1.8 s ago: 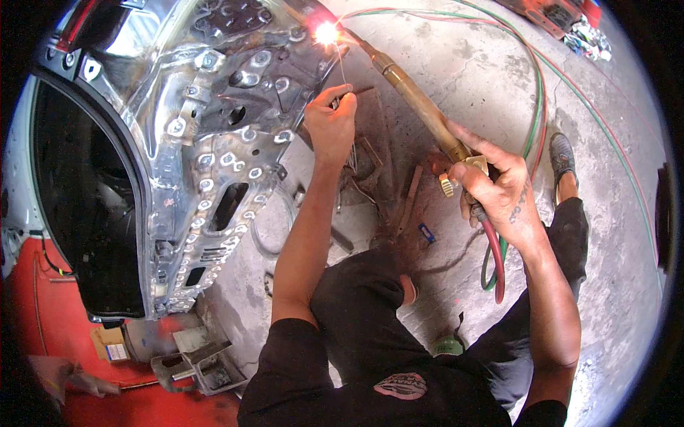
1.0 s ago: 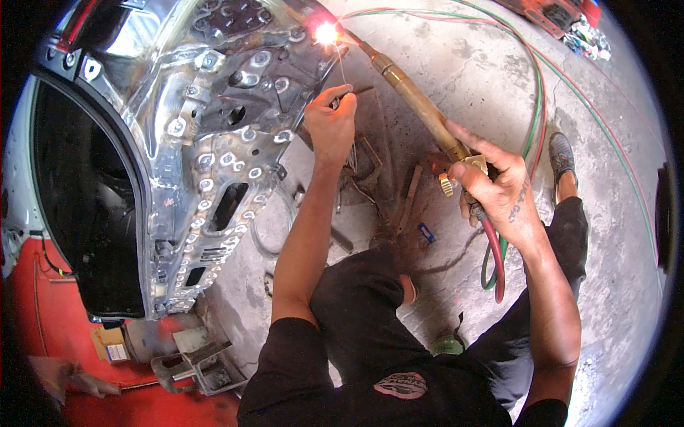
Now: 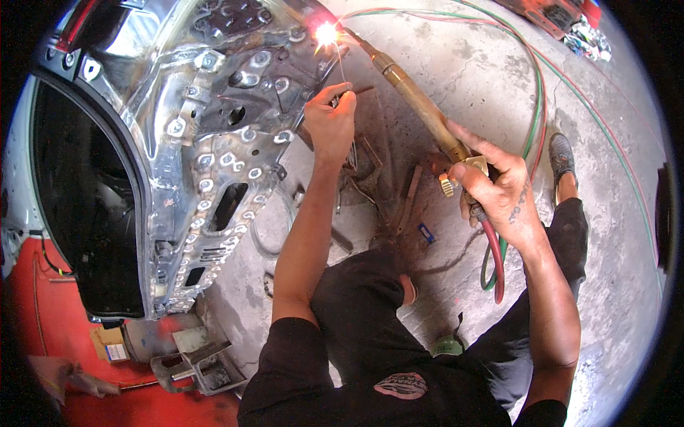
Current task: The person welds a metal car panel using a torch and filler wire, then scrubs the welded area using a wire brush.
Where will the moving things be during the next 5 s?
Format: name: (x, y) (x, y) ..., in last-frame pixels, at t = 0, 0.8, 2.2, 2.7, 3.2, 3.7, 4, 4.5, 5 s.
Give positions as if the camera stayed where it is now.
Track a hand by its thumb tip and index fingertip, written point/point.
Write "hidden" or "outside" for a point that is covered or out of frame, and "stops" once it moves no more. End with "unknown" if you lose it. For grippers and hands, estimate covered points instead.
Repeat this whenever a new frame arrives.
brass gas welding torch: (428, 113) (427, 113) (428, 113) (428, 113) (427, 114) (479, 98) (471, 105) (445, 118) (435, 116)
folded filler wire: (344, 85) (344, 86) (345, 84) (344, 85) (345, 85) (328, 176) (333, 197) (322, 127) (314, 107)
left hand: (349, 94)/(348, 86) (350, 93)/(348, 84) (350, 91)/(350, 83) (350, 92)/(350, 83) (350, 92)/(349, 83) (323, 192)/(332, 162) (340, 227)/(336, 195) (324, 150)/(314, 123) (316, 137)/(306, 127)

